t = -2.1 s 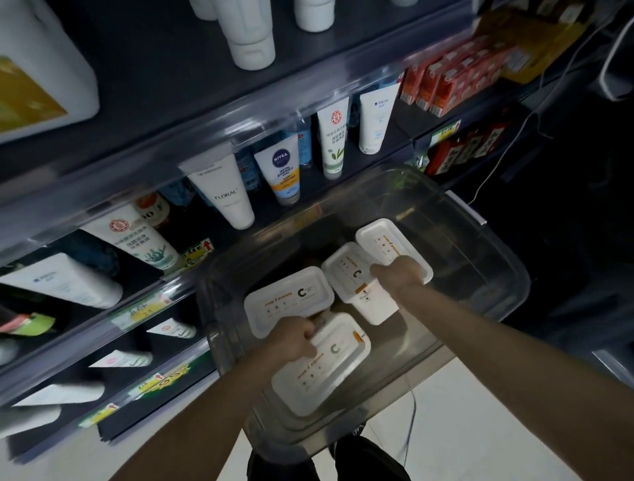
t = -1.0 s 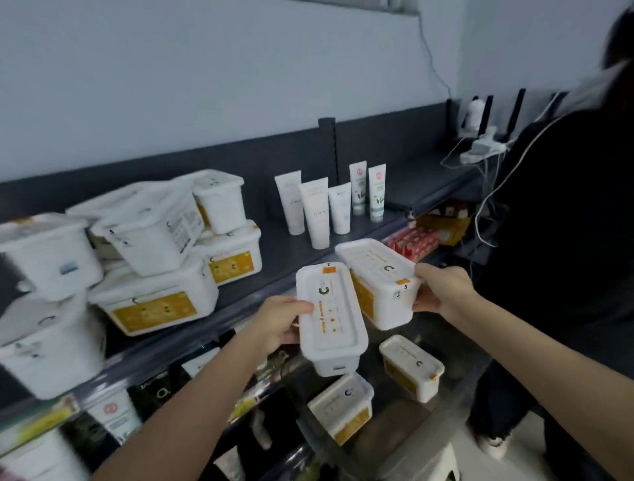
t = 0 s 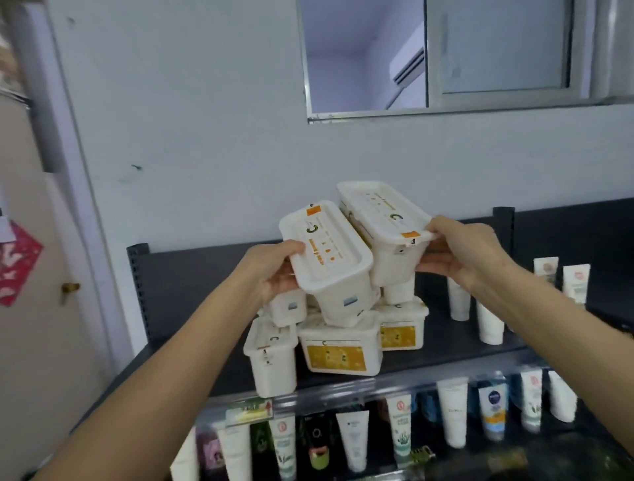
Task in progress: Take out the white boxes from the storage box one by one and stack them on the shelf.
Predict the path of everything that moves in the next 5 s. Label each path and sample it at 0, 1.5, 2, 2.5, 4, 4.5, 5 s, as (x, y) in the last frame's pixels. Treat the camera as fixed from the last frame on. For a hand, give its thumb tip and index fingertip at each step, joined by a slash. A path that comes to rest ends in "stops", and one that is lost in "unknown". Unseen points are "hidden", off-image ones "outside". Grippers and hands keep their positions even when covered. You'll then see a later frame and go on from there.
white lidded box with yellow label: (328, 260) (138, 379) (139, 378) (131, 374) stops
white lidded box with yellow label: (386, 230) (195, 368) (191, 368) (194, 365) stops
left hand: (308, 253)/(309, 253) (118, 360)/(116, 363) (129, 358)/(111, 355) (281, 428)/(279, 425) outside outside outside
right hand: (423, 231)/(417, 234) (208, 356)/(203, 372) (204, 367)/(201, 366) (315, 427)/(311, 412) outside outside outside

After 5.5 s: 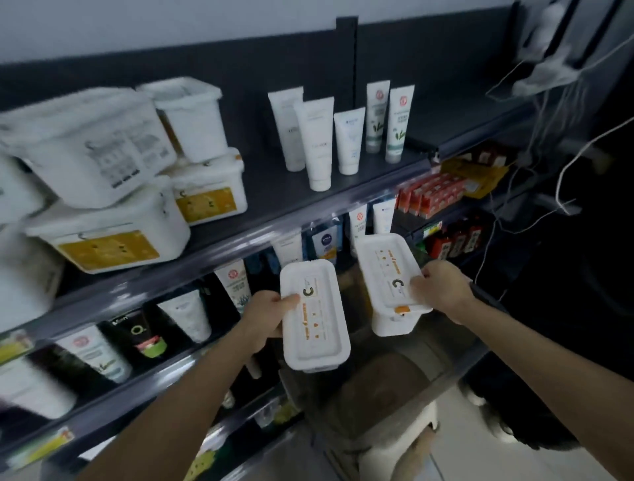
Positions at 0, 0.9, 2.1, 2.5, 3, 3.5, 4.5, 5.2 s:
white lidded box with yellow label: (314, 315) outside outside outside outside outside outside outside
white lidded box with yellow label: (392, 283) outside outside outside outside outside (15, 101) (45, 92)
left hand: (298, 298)/(298, 307) outside outside outside outside outside outside outside
right hand: (419, 280)/(429, 288) outside outside outside outside outside outside outside

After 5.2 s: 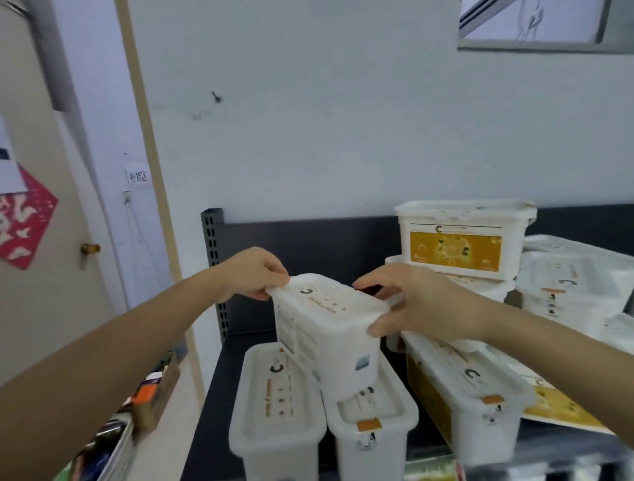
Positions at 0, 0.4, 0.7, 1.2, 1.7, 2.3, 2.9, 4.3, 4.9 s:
white lidded box with yellow label: (278, 415) (278, 415) (278, 415) (278, 415) (278, 415) (278, 415) (278, 415) (247, 392) (241, 402)
white lidded box with yellow label: (327, 332) (320, 323) (332, 318) (334, 300) (271, 306) (258, 319) (258, 318) (252, 323) (252, 323)
left hand: (288, 278)/(290, 285) (267, 287)/(268, 290) (280, 278)/(298, 275) (286, 251)/(286, 266) (224, 301)/(226, 292) (219, 313)/(217, 305) (235, 306)/(223, 296) (213, 338)/(215, 347) (215, 365)/(208, 377)
right hand: (363, 331)/(343, 290) (366, 284)/(368, 295) (307, 257)/(307, 252) (337, 237)/(344, 247) (312, 282)/(313, 281) (296, 306)/(302, 304) (295, 311)/(299, 299) (282, 340)/(284, 342) (242, 334)/(254, 341)

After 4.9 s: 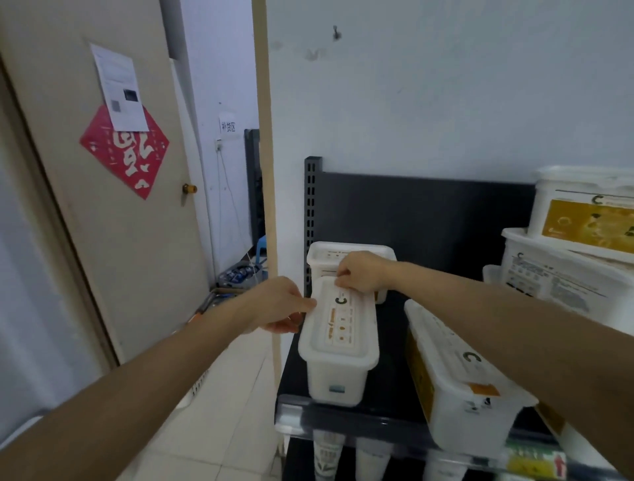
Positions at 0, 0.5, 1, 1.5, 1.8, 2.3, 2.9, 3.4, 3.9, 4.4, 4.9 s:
white lidded box with yellow label: (339, 339) (328, 323) (338, 258) (357, 227) (355, 230) (367, 230) (366, 221) stops
white lidded box with yellow label: (464, 382) (464, 382) (464, 382) (464, 382) (464, 382) (464, 382) (439, 362) (359, 317) (353, 304) (362, 316) (362, 316)
white lidded box with yellow label: (589, 213) (589, 213) (589, 213) (589, 213) (589, 213) (589, 213) (589, 213) (589, 213) (589, 213) (589, 213) (608, 214)
left hand: (315, 302)/(307, 311) (287, 299)/(280, 301) (290, 227)/(283, 229) (322, 208)/(318, 197) (317, 210)/(315, 198) (348, 207)/(338, 195) (392, 296)/(392, 297) (310, 292)/(308, 293) (304, 277)/(305, 280) (508, 196)/(488, 184) (587, 160)/(569, 165)
right hand: (336, 280)/(345, 289) (367, 292)/(367, 288) (383, 233)/(386, 233) (401, 215)/(400, 216) (399, 217)/(396, 219) (410, 220)/(410, 227) (479, 299)/(474, 288) (405, 315)/(405, 315) (395, 293)/(391, 298) (582, 191)/(578, 164) outside

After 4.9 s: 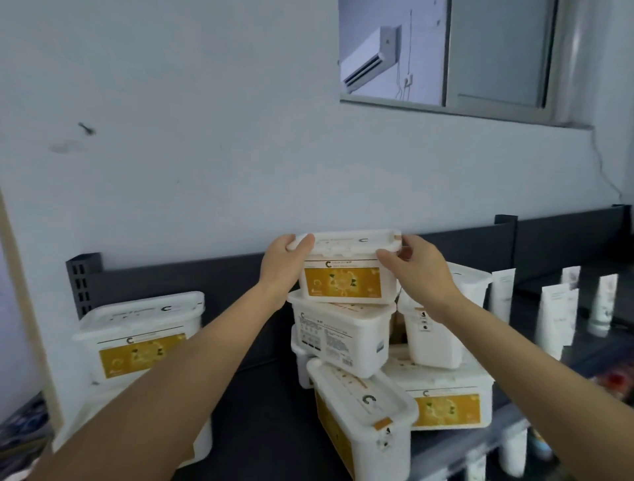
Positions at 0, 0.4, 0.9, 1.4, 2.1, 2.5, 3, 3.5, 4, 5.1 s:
white lidded box with yellow label: (343, 332) (343, 332) (343, 332) (343, 332) (334, 329) (334, 336) (335, 335) (265, 354) outside outside
white lidded box with yellow label: (349, 267) (274, 277) (146, 367) (135, 373) (126, 379) stops
left hand: (313, 236)/(309, 238) (241, 262)/(212, 236) (101, 364)/(70, 332) (99, 383)/(65, 346) (303, 319)/(297, 298) (308, 311)/(310, 294) (333, 338)/(310, 300) (227, 354)/(225, 322) outside outside/(97, 458)
right hand: (378, 251)/(384, 249) (309, 265)/(316, 263) (189, 352)/(190, 332) (184, 374)/(191, 329) (376, 346)/(366, 317) (335, 332)/(342, 329) (315, 288)/(319, 295) (286, 284)/(290, 295) (239, 407)/(242, 420) outside/(214, 416)

